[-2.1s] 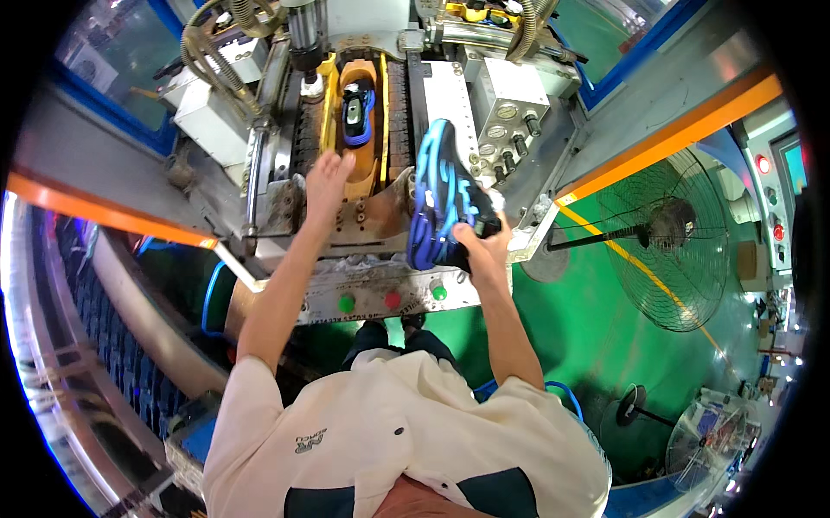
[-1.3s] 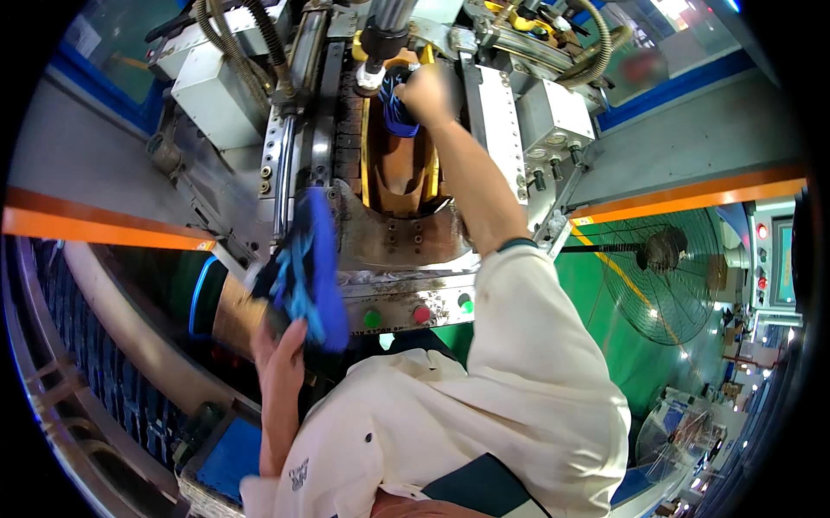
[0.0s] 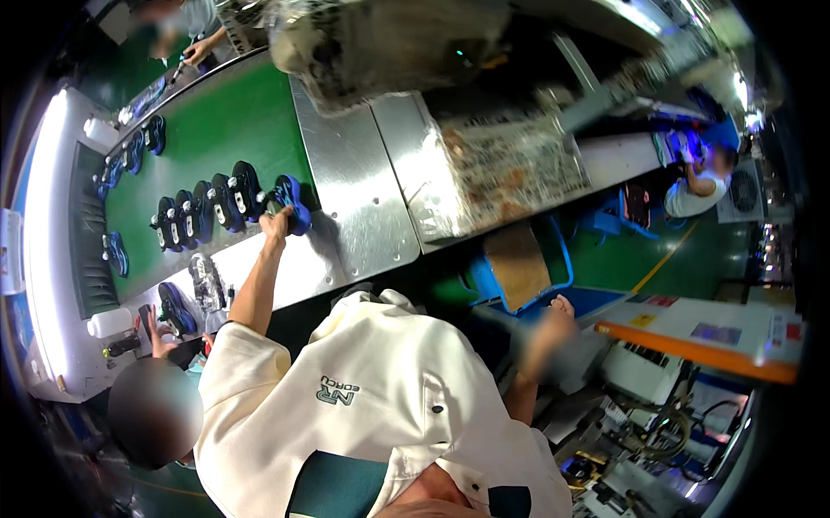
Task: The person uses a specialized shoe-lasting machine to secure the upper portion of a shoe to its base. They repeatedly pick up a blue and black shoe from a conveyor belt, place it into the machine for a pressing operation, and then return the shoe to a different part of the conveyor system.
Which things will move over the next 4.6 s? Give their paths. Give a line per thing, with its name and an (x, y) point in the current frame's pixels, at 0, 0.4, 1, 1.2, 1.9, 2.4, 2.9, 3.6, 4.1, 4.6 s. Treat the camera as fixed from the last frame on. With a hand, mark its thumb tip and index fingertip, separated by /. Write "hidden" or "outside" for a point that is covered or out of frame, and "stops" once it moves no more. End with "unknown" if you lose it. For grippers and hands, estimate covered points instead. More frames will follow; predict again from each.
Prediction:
blue and black shoe: (288, 205) (269, 186) (257, 187) stops
left hand: (289, 207)/(283, 210) (279, 202)/(262, 197) (550, 274)/(617, 174) (697, 353)/(734, 297) (706, 390)/(734, 362) (704, 409)/(734, 374) (709, 406)/(738, 370) (724, 379)/(745, 340) (713, 347)/(741, 314) (707, 390)/(748, 357)
right hand: (559, 300)/(560, 296) (589, 233)/(591, 229) (570, 149)/(573, 149) (550, 143)/(558, 139) (551, 148)/(564, 135) (551, 150)/(566, 134) (553, 150)/(567, 134) (544, 150)/(562, 134) stops

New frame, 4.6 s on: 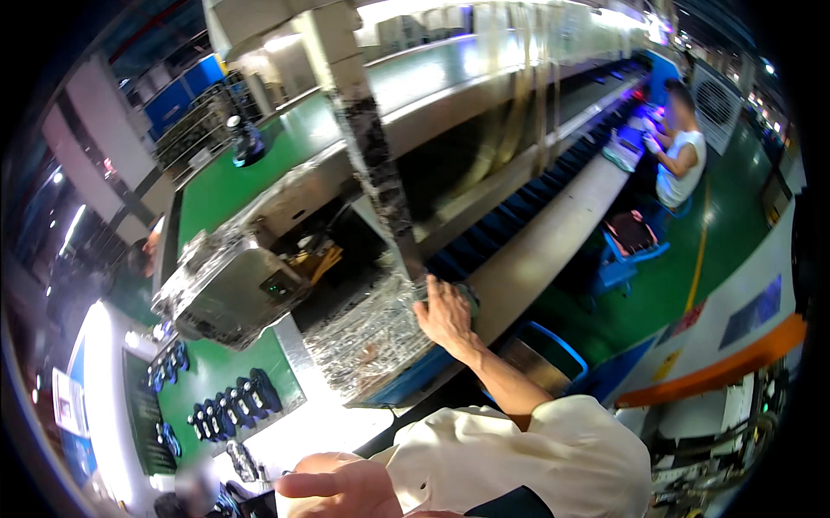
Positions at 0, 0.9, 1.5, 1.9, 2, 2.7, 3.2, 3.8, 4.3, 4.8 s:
blue and black shoe: (246, 142) (246, 142) (259, 153) (268, 156) (276, 153) (401, 340) (391, 322) (413, 310) (487, 416) hidden
left hand: outside (218, 473)/(172, 441) (142, 378)/(135, 355) (143, 392)/(138, 376) (147, 393)/(141, 379) (199, 441)/(210, 458) (209, 436)/(226, 458) (205, 462)/(220, 488) outside outside
right hand: (420, 302)/(436, 274) (332, 244)/(329, 225) (201, 185)/(218, 153) (205, 190)/(209, 164) (212, 187)/(214, 162) (387, 330)/(357, 313) (332, 350)/(335, 303) (393, 324)/(409, 287) (480, 470)/(523, 454) unknown

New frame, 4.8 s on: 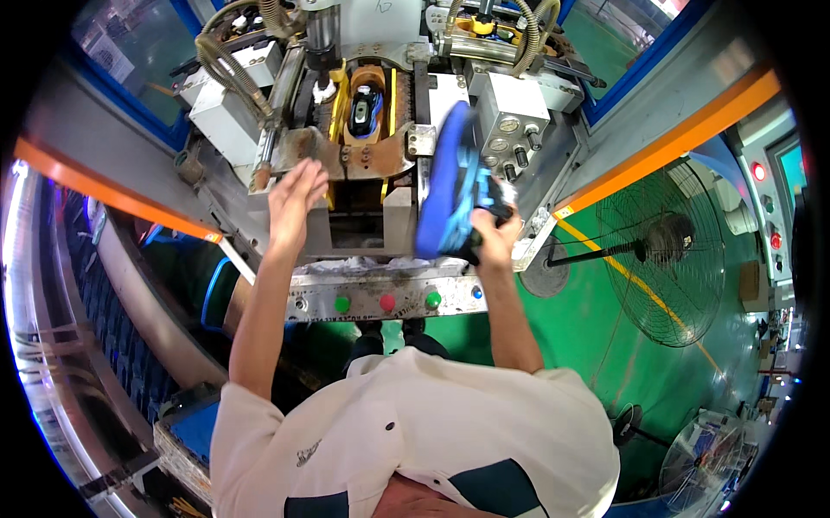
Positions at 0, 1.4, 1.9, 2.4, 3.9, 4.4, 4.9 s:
blue and black shoe: (458, 185) (385, 96) (371, 114) (359, 107) hidden hidden hidden
blue and black shoe: (364, 109) (302, 177) (232, 344) (263, 352) (307, 457) (361, 498) (359, 515)
left hand: (308, 167)/(312, 162) (275, 206)/(278, 192) (240, 383)/(224, 370) (252, 381)/(257, 378) (322, 466)/(315, 462) (364, 504)/(367, 507) (359, 508)/(369, 517)
right hand: (471, 212)/(488, 182) (380, 77)/(403, 75) (362, 106)/(386, 88) (310, 274)/(300, 257) (319, 450)/(293, 438) (146, 509)/(140, 506) unknown

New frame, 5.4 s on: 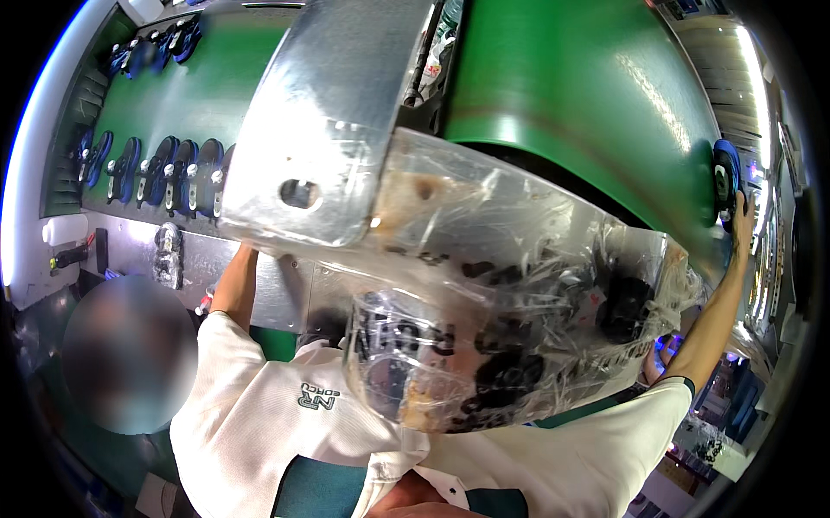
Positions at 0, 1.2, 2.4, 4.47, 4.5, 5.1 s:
blue and black shoe: (726, 179) (614, 454) outside outside stops
blue and black shoe: hidden outside outside outside outside (391, 500)
left hand: (268, 214)/(261, 211) (411, 407)/(428, 402) outside/(425, 516) (432, 506)/(431, 494) (430, 506)/(430, 494) (366, 448)/(369, 436)
right hand: (740, 192)/(751, 192) (653, 482)/(655, 471) outside outside stops

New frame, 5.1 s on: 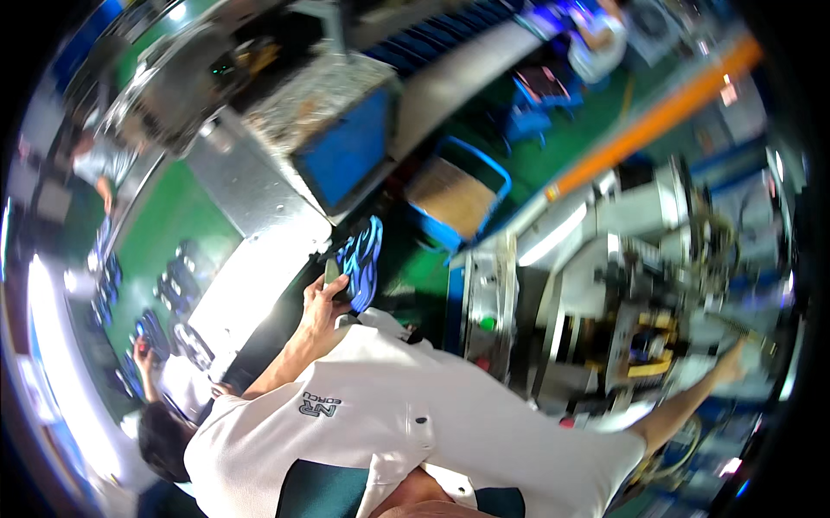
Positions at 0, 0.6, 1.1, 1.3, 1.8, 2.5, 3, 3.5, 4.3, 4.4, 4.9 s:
blue and black shoe: (359, 264) (223, 235) (156, 188) hidden hidden hidden hidden hidden hidden hidden hidden
blue and black shoe: hidden outside outside outside outside outside outside (165, 12) (290, 117) (313, 127) (314, 125)
left hand: (345, 276)/(347, 270) (226, 243)/(228, 248) (181, 191)/(178, 190) (221, 192)/(224, 191) (302, 92)/(313, 84) outside outside outside (283, 97)/(270, 62) (290, 118)/(286, 81) (294, 117)/(282, 83)
right hand: (737, 331)/(740, 344) (536, 140)/(542, 133) (401, 72)/(413, 63) (398, 72)/(409, 64) (304, 72)/(308, 79) (338, 79)/(342, 73) (340, 88)/(342, 78) (343, 86)/(345, 75) (338, 75)/(343, 46) (336, 84)/(337, 54) (308, 97)/(300, 65)

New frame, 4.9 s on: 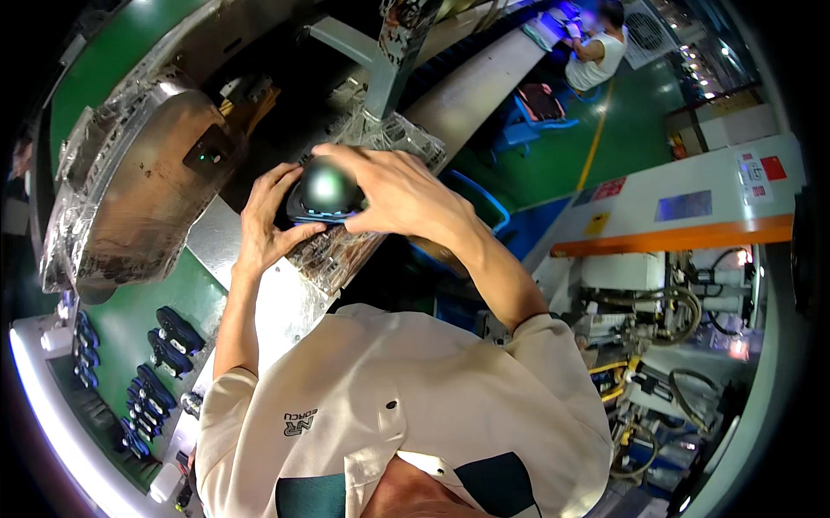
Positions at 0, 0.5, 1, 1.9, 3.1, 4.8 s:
blue and black shoe: (327, 194) (374, 183) (558, 400) (587, 453) (603, 393) hidden
blue and black shoe: hidden (601, 389) (601, 389) (602, 391) (417, 387) (188, 285)
left hand: (325, 228)/(301, 170) (301, 196)/(295, 155) (538, 394)/(542, 382) (596, 384)/(594, 374) (393, 385)/(388, 377) (244, 297)/(240, 289)
right hand: (354, 217)/(337, 157) (382, 215)/(412, 172) (543, 417)/(569, 409) (594, 456)/(592, 463) (503, 347)/(509, 340) unknown

